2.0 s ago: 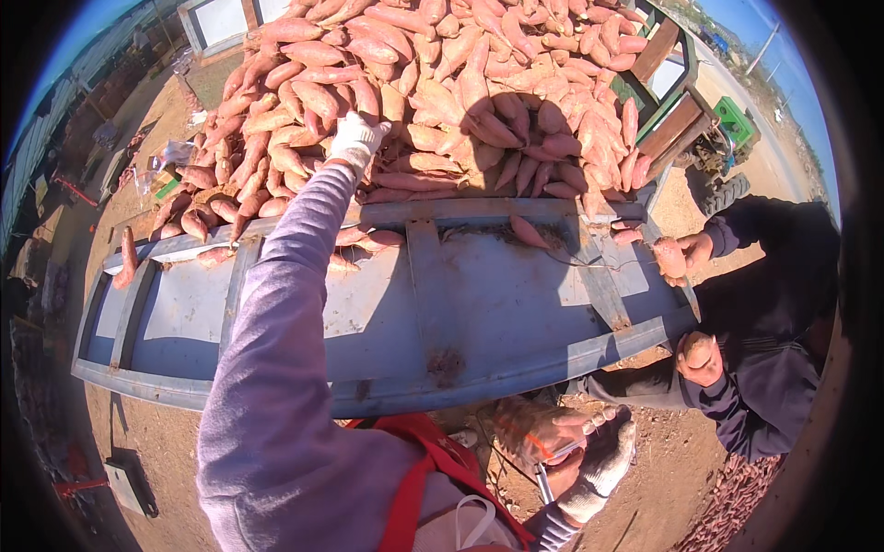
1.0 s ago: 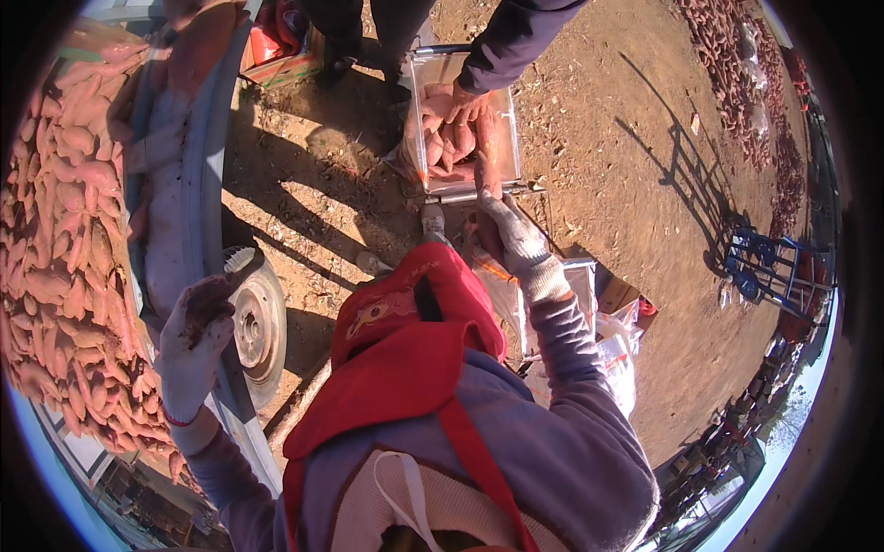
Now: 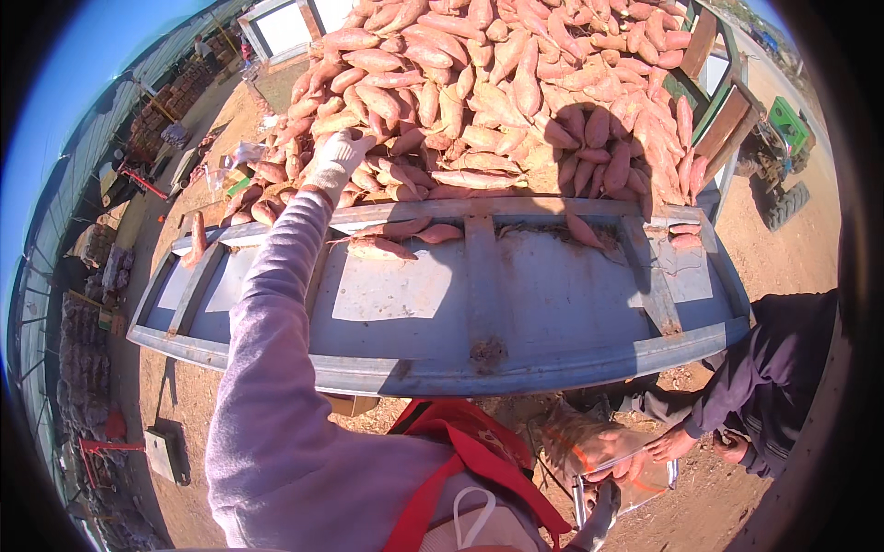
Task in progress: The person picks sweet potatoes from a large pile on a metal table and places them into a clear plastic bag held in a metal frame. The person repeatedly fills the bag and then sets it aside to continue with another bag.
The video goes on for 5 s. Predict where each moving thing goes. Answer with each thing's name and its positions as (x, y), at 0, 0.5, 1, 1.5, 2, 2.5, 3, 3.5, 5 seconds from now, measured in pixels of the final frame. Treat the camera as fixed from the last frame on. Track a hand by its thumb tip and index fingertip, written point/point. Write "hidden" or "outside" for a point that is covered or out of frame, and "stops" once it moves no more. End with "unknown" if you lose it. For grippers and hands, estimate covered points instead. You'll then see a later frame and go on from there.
long tapered sweet potato: hidden (371, 110) (599, 367) (619, 504) (602, 461) hidden hidden hidden hidden
knobbly pink sweet potato: hidden hidden hidden hidden hidden hidden (488, 164) (585, 476) hidden
left hand: (376, 138)/(357, 137) (408, 87)/(388, 75) (605, 363)/(602, 358) (603, 515)/(617, 495) (546, 454)/(561, 431) (419, 228)/(422, 204) (496, 182)/(480, 156) (565, 470)/(591, 454) (349, 145)/(327, 152)
right hand: (606, 484)/(605, 482) (491, 521)/(487, 520) (522, 514)/(522, 509) (579, 546)/(589, 536) (593, 457)/(598, 458) (640, 464)/(637, 453) (583, 479)/(583, 468) (594, 480)/(593, 466) (585, 496)/(585, 493)

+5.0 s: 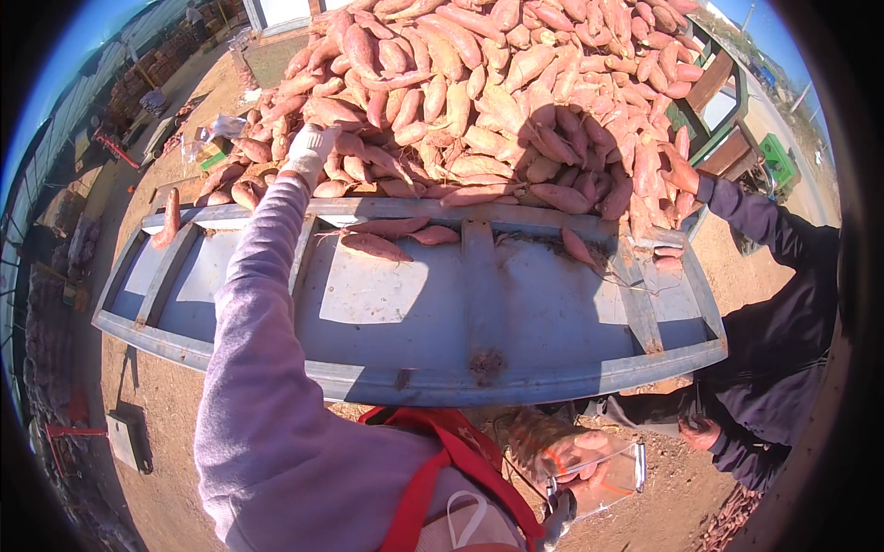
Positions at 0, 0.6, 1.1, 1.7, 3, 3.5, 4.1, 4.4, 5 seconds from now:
long pointed sweet potato: hidden (321, 102) (588, 463) (554, 486) (554, 486) (554, 486) (554, 486) (554, 486) hidden
slim reddish sweet potato: hidden hidden hidden hidden (492, 163) (546, 283) (572, 541) (572, 540) (561, 452)
thick dusty sweet potato: hidden hidden hidden hidden hidden hidden hidden (558, 169) (587, 347)
left hand: (344, 130)/(319, 135) (368, 83)/(359, 80) (593, 450)/(576, 447) (553, 481)/(554, 473) (491, 170)/(479, 148) (546, 297)/(547, 253) (561, 183)/(553, 148) (555, 163)/(563, 176) (608, 322)/(591, 335)
right hand: (557, 496)/(556, 494) (497, 520)/(494, 516) (485, 533)/(486, 526) (495, 535)/(497, 529) (615, 403)/(602, 399) (568, 255)/(560, 252) (578, 541)/(571, 523) (575, 535)/(569, 524) (543, 451)/(554, 448)

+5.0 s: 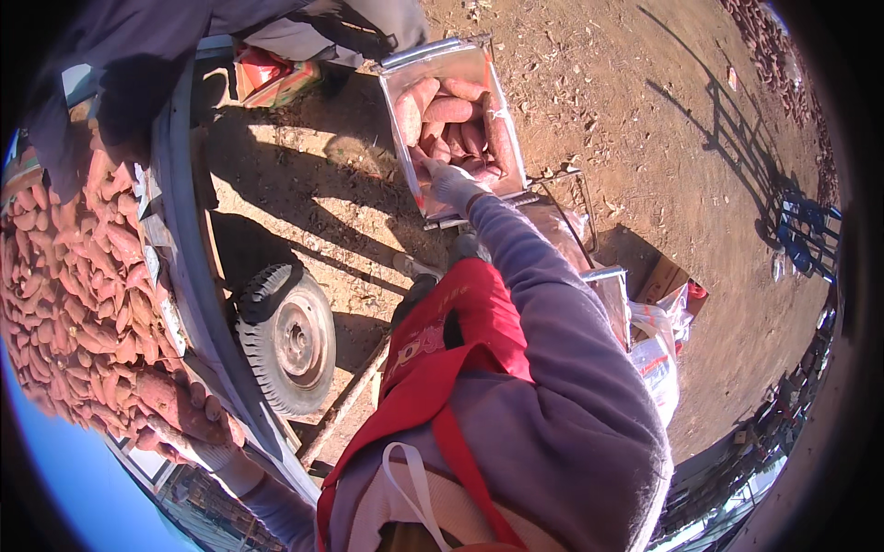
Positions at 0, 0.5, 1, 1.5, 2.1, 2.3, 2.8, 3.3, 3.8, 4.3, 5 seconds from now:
thick dusty sweet potato: (177, 404) (378, 232) (464, 191) hidden hidden hidden hidden hidden hidden hidden hidden
large pointed sweet potato: hidden hidden hidden hidden hidden (188, 421) (171, 371) (187, 363) (184, 420) (311, 354) (464, 169)
sweet potato with thin root: hidden hidden hidden hidden hidden hidden hidden hidden (183, 415) (262, 331) hidden
left hand: (153, 420)/(176, 370) (370, 207)/(372, 189) (474, 245)/(466, 217) (241, 441)/(236, 425) (192, 410)/(185, 412) (175, 430)/(187, 426) (194, 409)/(194, 407) (168, 381)/(162, 383) (173, 427)/(173, 408) (235, 309)/(238, 287) (349, 306)/(327, 288)
right hand: (427, 187)/(431, 163) (519, 178)/(511, 168) (522, 247)/(517, 235) (259, 277)/(260, 269) (205, 377)/(219, 366) (194, 400)/(173, 376) (155, 378)/(170, 360) (164, 370)/(176, 344) (171, 421)/(172, 413) (298, 334)/(271, 331) (461, 143)/(458, 143)

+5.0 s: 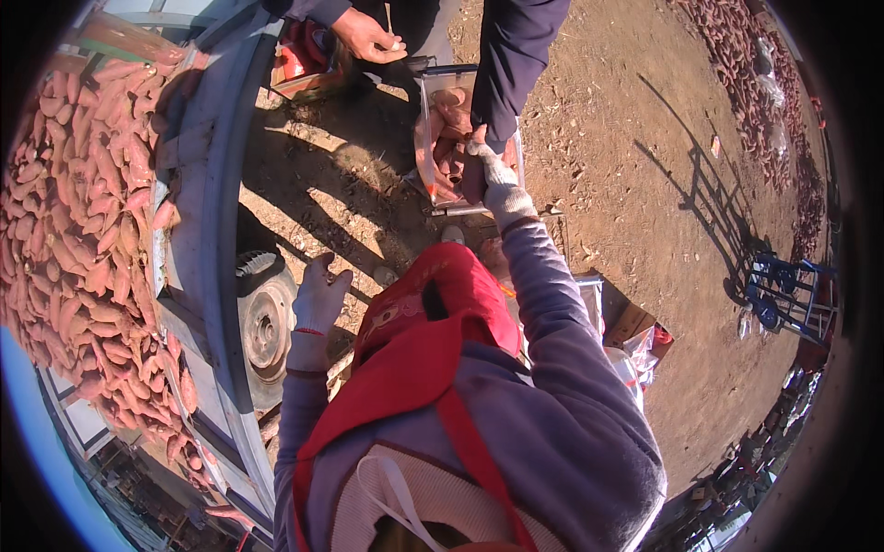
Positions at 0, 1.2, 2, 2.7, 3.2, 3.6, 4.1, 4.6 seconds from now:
sweet potato with thin root: hidden (465, 220) (481, 276) (430, 274) (441, 261) (431, 254) (520, 279) (494, 187)
soil-covered sweet potato: hidden hidden hidden hidden (122, 384) (111, 362) (457, 139) hidden
left hand: (346, 272)/(327, 254) (143, 335)/(147, 335) (110, 313)/(117, 304) (156, 330)/(142, 321) (137, 365)/(122, 360) (100, 383)/(109, 334) (445, 141)/(413, 120) (356, 267)/(357, 262)
right hand: (475, 148)/(471, 151) (476, 188)/(454, 185) (497, 249)/(481, 234) (430, 241)/(414, 235) (452, 227)/(433, 218) (440, 222)/(415, 222) (539, 267)/(512, 261) (484, 165)/(492, 164)

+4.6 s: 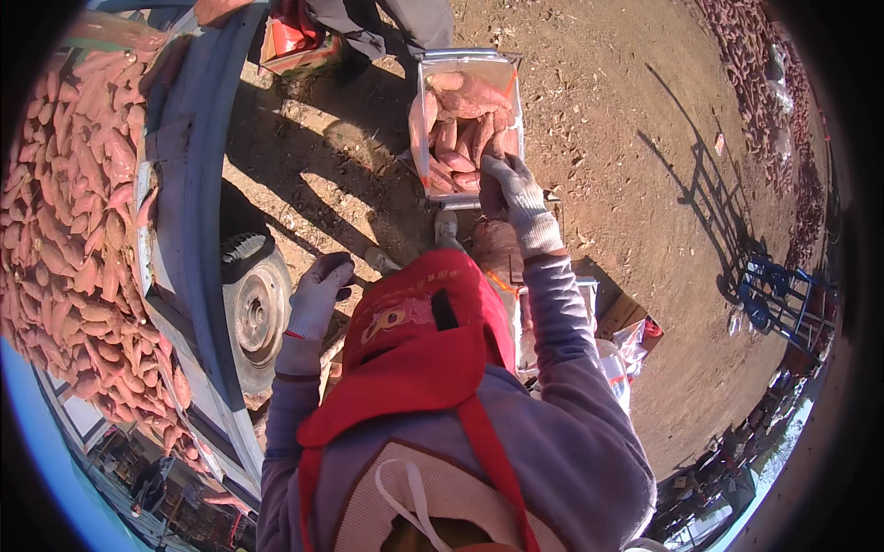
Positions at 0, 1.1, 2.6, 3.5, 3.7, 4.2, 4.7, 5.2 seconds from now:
plump dirty sweet potato: hidden hidden (199, 255) (344, 170) (375, 152) hidden hidden hidden
left hand: (347, 265)/(348, 258) (152, 387)/(144, 383) (204, 332)/(183, 304) (327, 160)/(304, 161) (376, 138)/(360, 132) (427, 229)/(414, 217) (151, 362)/(149, 353) (122, 265)/(109, 258)
right hand: (484, 160)/(492, 156) (253, 202)/(260, 193) (179, 204)/(168, 232) (349, 151)/(364, 154) (413, 161)/(409, 154) (458, 213)/(445, 214) (173, 315)/(175, 311) (198, 301)/(199, 295)

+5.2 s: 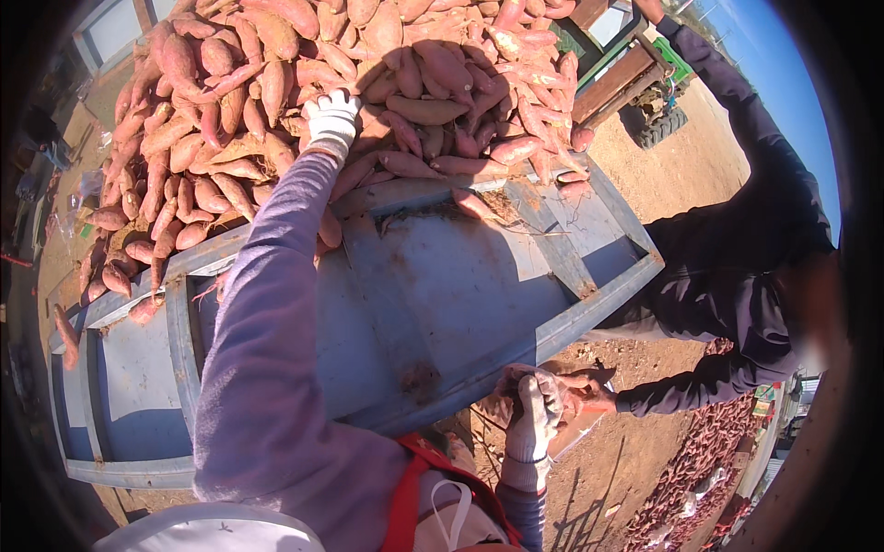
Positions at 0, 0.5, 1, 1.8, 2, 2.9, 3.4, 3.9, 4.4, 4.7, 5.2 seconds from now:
large spindle-shaped sweet potato: (367, 124) (373, 156) (544, 326) (551, 449) (526, 463) (525, 502) (562, 413) (553, 399) (567, 392) (554, 366) hidden
long curved sweet potato: hidden hidden hidden (346, 103) (514, 259) (535, 430) (530, 423) (530, 423) (530, 423) hidden hidden
left hand: (346, 123)/(352, 98) (375, 137)/(380, 140) (439, 129)/(425, 92) (333, 65)/(357, 76) (518, 251)/(513, 250) (523, 426)/(526, 420) (483, 439)/(489, 427) (440, 434)/(444, 420) (436, 438)/(439, 426) (458, 447)/(458, 431) (509, 363)/(506, 344)
right hand: (525, 379)/(517, 371) (519, 285)/(498, 272) (570, 324)/(543, 309) (571, 456)/(551, 434) (543, 468)/(524, 452) (537, 507)/(523, 494) (559, 411)/(561, 410) (531, 407)/(549, 414) (552, 390)/(556, 399) (539, 371)/(552, 375) (538, 375)/(541, 372)

